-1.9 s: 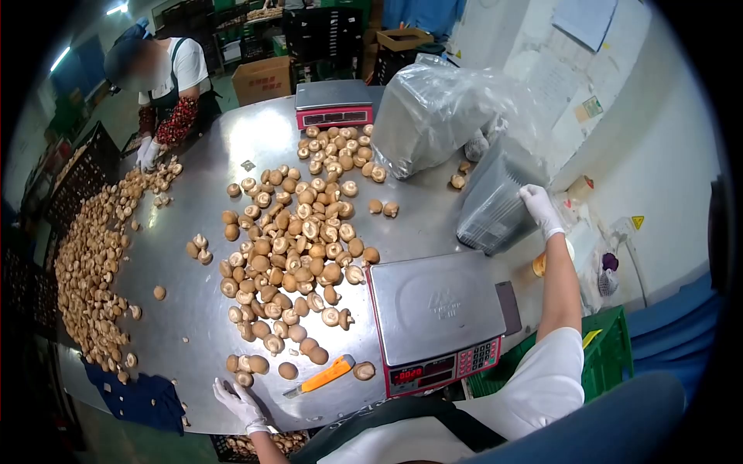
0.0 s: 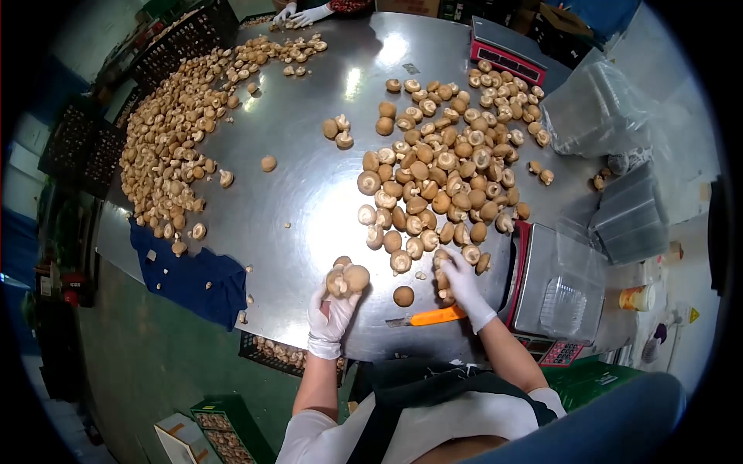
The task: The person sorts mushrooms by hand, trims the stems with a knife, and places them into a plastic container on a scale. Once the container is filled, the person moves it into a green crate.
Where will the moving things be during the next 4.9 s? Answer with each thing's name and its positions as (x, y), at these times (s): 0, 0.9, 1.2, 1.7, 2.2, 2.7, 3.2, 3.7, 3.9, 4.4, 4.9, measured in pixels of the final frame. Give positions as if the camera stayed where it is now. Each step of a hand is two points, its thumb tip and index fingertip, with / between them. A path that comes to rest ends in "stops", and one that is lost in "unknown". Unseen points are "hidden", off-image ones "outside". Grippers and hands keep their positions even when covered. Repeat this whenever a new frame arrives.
handful of brown mushrooms: (346, 278) (375, 302) (384, 305) (393, 303) (394, 299) (422, 319) (589, 305) (568, 304) stops
handful of brown mushrooms: (443, 276) (447, 303) (448, 297) (452, 290) (446, 269) hidden hidden hidden hidden hidden hidden
handful of brown mushrooms: hidden (347, 278) (347, 278) (347, 278) (347, 278) (347, 278) (349, 268) (344, 273) (356, 292) (367, 301) (381, 276)
left hand: (323, 280)/(338, 265) (358, 299)/(372, 284) (366, 291)/(387, 290) (381, 297)/(392, 287) (394, 310)/(388, 287) (434, 325)/(414, 290) (361, 279)/(342, 255) (354, 275)/(346, 262) (347, 281)/(355, 268) (361, 295)/(368, 277) (398, 281)/(389, 263)
right hand: (440, 261)/(438, 250) (450, 282)/(425, 279) (454, 275)/(429, 275) (454, 274)/(439, 260) (439, 279)/(443, 245) (415, 338)/(417, 300) (582, 308)/(600, 288) (539, 309)/(552, 288) (432, 316)/(428, 299) (436, 282)/(422, 270) (427, 259)/(421, 246)

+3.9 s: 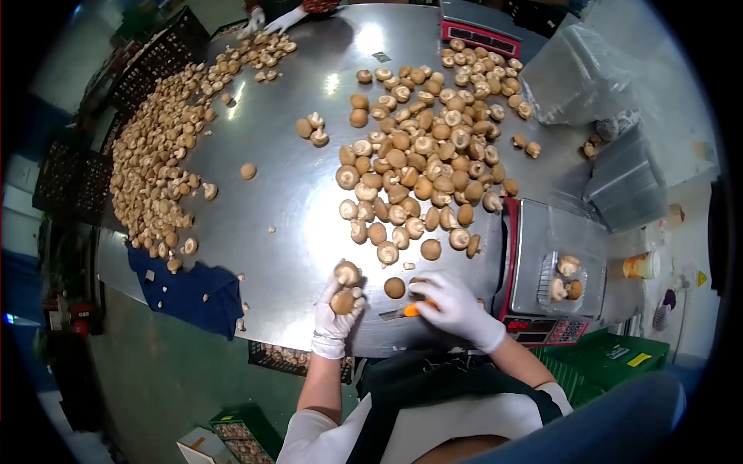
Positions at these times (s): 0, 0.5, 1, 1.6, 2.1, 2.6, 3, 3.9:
handful of brown mushrooms: (345, 289) (356, 297) (367, 270) (357, 284) (355, 298) (422, 299) (488, 304) (462, 319)
handful of brown mushrooms: hidden hidden (414, 244) (386, 232) (417, 265) (557, 285) (561, 291) (569, 282)
left hand: (334, 279)/(341, 264) (348, 291)/(354, 272) (385, 274)/(374, 256) (348, 271)/(358, 268) (327, 285)/(363, 275) (426, 312)/(423, 277) (498, 326)/(493, 286) (453, 298)/(477, 294)
right hand: (421, 307)/(415, 289) (424, 270)/(409, 259) (412, 248)/(405, 235) (390, 239)/(378, 225) (428, 242)/(400, 255) (561, 302)/(570, 267) (562, 306)/(574, 284) (582, 293)/(590, 275)

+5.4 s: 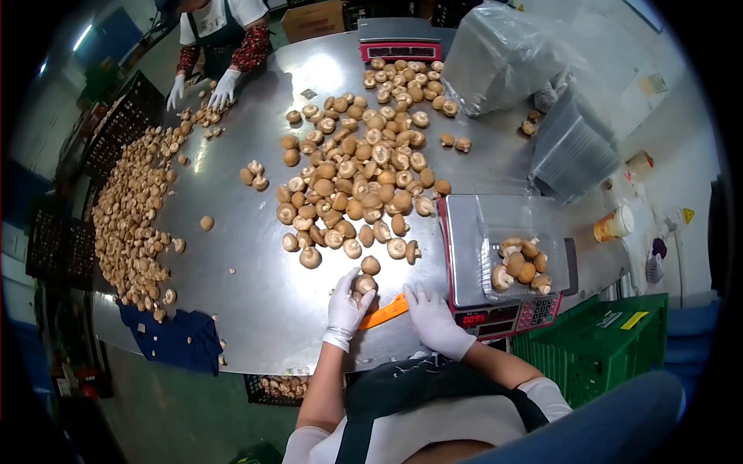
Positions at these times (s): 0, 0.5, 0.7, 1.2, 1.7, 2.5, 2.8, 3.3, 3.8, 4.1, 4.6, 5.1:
handful of brown mushrooms: (365, 287) (356, 312) (363, 317) (373, 326) (387, 335) (522, 255) hidden hidden hidden hidden hidden hidden
handful of brown mushrooms: hidden hidden hidden hidden hidden hidden (401, 239) (386, 229) (374, 262) (380, 300) (385, 317) (376, 335)
brown mushroom: hidden hidden hidden hidden hidden hidden hidden (344, 236) (341, 264) (340, 298) (336, 311) (345, 334)
left hand: (372, 291)/(359, 269) (339, 306)/(359, 287) (374, 335)/(363, 291) (395, 346)/(368, 298) (405, 344)/(383, 305) (402, 287)/(388, 267) (367, 299)/(354, 295) (359, 254)/(356, 235) (340, 258)/(339, 254) (325, 283)/(345, 282) (326, 297)/(340, 298) (364, 334)/(362, 318)
right hand: (416, 315)/(408, 288) (413, 309)/(386, 292) (411, 300)/(390, 297) (405, 317)/(390, 316) (389, 310)/(371, 311) (433, 292)/(435, 267) (400, 261)/(401, 237) (387, 239)/(389, 215) (371, 253)/(367, 263) (381, 278)/(359, 302) (379, 299)/(364, 306) (369, 305)/(355, 326)

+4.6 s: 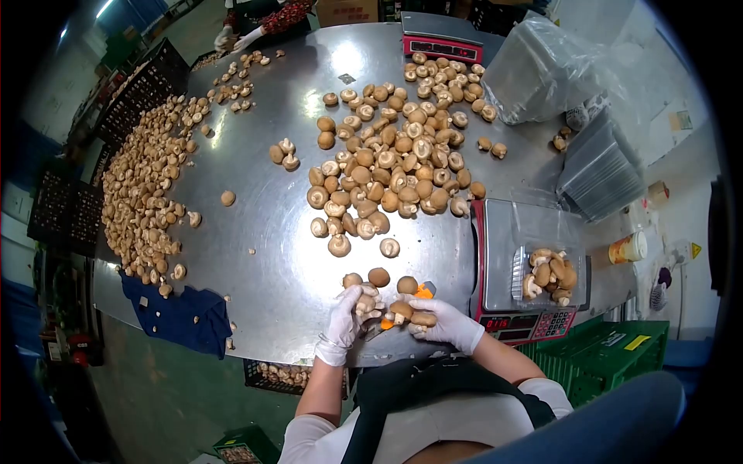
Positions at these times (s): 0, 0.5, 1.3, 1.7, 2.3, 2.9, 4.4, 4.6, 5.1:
orange utility knife: (390, 321) (390, 321) (390, 321) (390, 321) (390, 321) (390, 321) (400, 337) (422, 331) (408, 349)
handful of brown mushrooms: (412, 314) (403, 332) (441, 295) (448, 296) (569, 275) (566, 275) hidden hidden hidden
brown mushroom: (367, 304) (374, 328) hidden hidden hidden hidden hidden hidden hidden
brown mushroom: (406, 285) (406, 285) (396, 273) (401, 290) (541, 274) (421, 330) (361, 341) (348, 337) (379, 350)
left hand: (358, 289)/(372, 291) (394, 330)/(392, 314) (399, 287)/(393, 261) (403, 304)/(398, 272) (530, 292)/(550, 271) (430, 345)/(416, 312) (378, 349)/(350, 331) (361, 348)/(335, 328) (356, 340)/(383, 336)
right hand: (411, 296)/(393, 301) (401, 301)/(384, 321) (463, 273)/(434, 280) (473, 273)/(440, 281) (579, 282)/(580, 270) (437, 326)/(424, 327) (407, 347)/(405, 334) (423, 343)/(420, 332) (417, 351)/(415, 341)

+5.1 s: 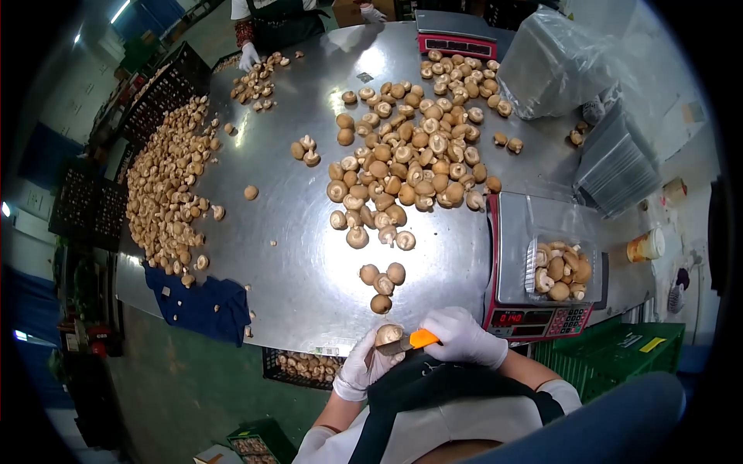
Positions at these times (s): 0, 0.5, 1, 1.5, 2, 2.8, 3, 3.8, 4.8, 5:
orange utility knife: (419, 339) (429, 319) (435, 314) stops
brown mushroom: (389, 338) (367, 326) (471, 304) hidden hidden hidden hidden hidden hidden hidden
handful of brown mushrooms: (382, 284) (382, 284) (382, 284) (368, 279) (356, 312) (282, 356) hidden hidden hidden hidden
large pile of brown mushrooms: (406, 160) (406, 160) (406, 160) (406, 160) (406, 160) (406, 160) (406, 160) (404, 154) (394, 155) (393, 167)
left hand: (368, 327)/(395, 324) (356, 327)/(364, 314) (451, 319)/(441, 290) (384, 286)/(382, 272) (365, 315)/(357, 297) (280, 353)/(267, 339) (259, 344)/(235, 330) (331, 151)/(329, 140) (382, 116)/(391, 105) (389, 137)/(403, 127)
right hand: (427, 340)/(426, 330) (437, 325)/(439, 315) (469, 318)/(466, 292) (517, 288)/(519, 267) (388, 245)/(383, 223) (300, 371)/(293, 340) (315, 330)/(306, 304) (432, 201)/(454, 179) (414, 112)/(414, 105) (416, 132)/(415, 123)

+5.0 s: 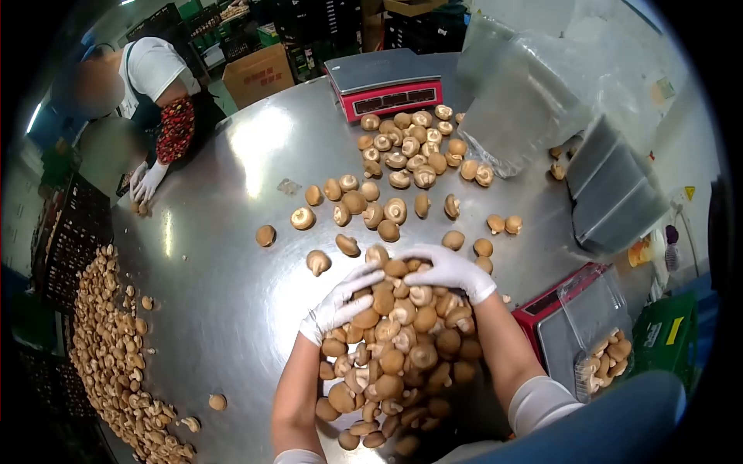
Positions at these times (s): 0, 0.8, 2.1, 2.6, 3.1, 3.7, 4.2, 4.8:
large pile of brown mushrooms: (395, 346) (422, 408) (428, 418) (418, 394) stops
handful of brown mushrooms: hidden hidden hidden (490, 430) (457, 441) (540, 424) (524, 421) (533, 426)
handful of brown mushrooms: hidden hidden hidden outside outside (415, 451) outside outside
left hand: (373, 304)/(385, 277) (352, 289)/(343, 268) outside outside outside (431, 447)/(424, 436) outside/(412, 454) outside/(439, 455)
right hand: (408, 281)/(397, 261) (479, 227)/(484, 210) (504, 425)/(499, 408) (488, 433)/(479, 426) (464, 453)/(448, 443) (561, 383)/(526, 421) (533, 389)/(504, 417) (549, 415)/(519, 413)

